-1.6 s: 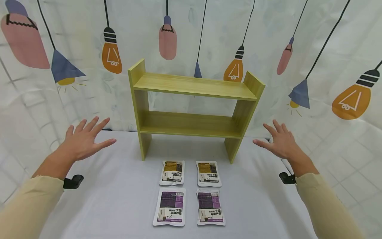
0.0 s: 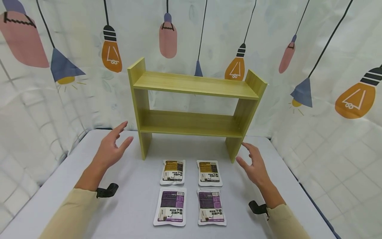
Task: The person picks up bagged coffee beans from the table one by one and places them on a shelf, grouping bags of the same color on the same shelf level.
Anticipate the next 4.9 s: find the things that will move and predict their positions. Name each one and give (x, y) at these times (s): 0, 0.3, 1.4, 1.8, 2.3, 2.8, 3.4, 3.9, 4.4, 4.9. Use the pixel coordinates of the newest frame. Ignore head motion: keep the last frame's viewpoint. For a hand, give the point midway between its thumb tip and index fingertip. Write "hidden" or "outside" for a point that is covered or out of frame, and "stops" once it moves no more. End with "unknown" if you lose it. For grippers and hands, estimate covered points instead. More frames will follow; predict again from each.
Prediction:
left hand: (122, 130) (126, 126) (132, 113) stops
right hand: (234, 151) (230, 153) (214, 161) (209, 164) (206, 170) stops

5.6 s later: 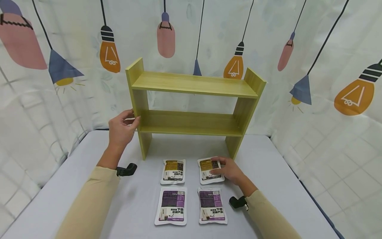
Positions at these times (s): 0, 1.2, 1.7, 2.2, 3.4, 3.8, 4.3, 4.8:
yellow and white coffee bag: (211, 171) (212, 167) (213, 164) (214, 159) (223, 140) (225, 134) (230, 122) (231, 114)
right hand: (205, 168) (207, 166) (208, 163) (210, 157) (220, 137) (222, 130) (226, 119) (229, 110)

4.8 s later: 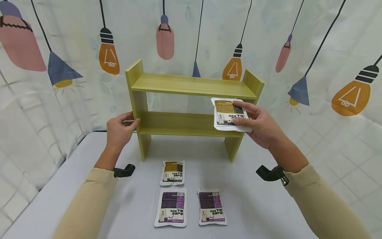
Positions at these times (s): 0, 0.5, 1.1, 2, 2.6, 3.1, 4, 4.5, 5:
yellow and white coffee bag: (230, 115) (233, 107) (233, 102) (232, 98) (232, 98) (231, 96) (230, 93) (229, 91) (228, 90)
right hand: (228, 110) (230, 102) (231, 96) (231, 96) (230, 97) (229, 95) (229, 92) stops

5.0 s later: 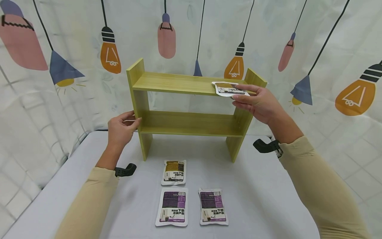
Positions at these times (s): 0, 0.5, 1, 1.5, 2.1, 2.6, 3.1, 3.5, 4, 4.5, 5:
right hand: (230, 89) (229, 88) (229, 86) (228, 85) (229, 84) (228, 84) (231, 84) (233, 85) (227, 95) (218, 111) (206, 128)

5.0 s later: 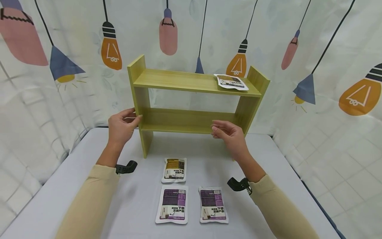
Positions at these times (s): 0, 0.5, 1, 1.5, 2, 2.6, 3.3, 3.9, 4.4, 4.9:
right hand: (207, 126) (194, 139) (186, 148) (179, 155) (176, 160) (172, 164) (168, 167) (166, 167) stops

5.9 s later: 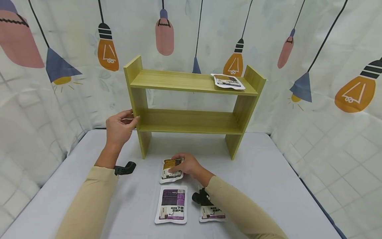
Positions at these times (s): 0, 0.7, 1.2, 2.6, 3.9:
yellow and white coffee bag: (172, 171) (173, 170) (174, 169) (174, 169) (174, 162)
right hand: (163, 167) (164, 167) (164, 166) (164, 165) (167, 158)

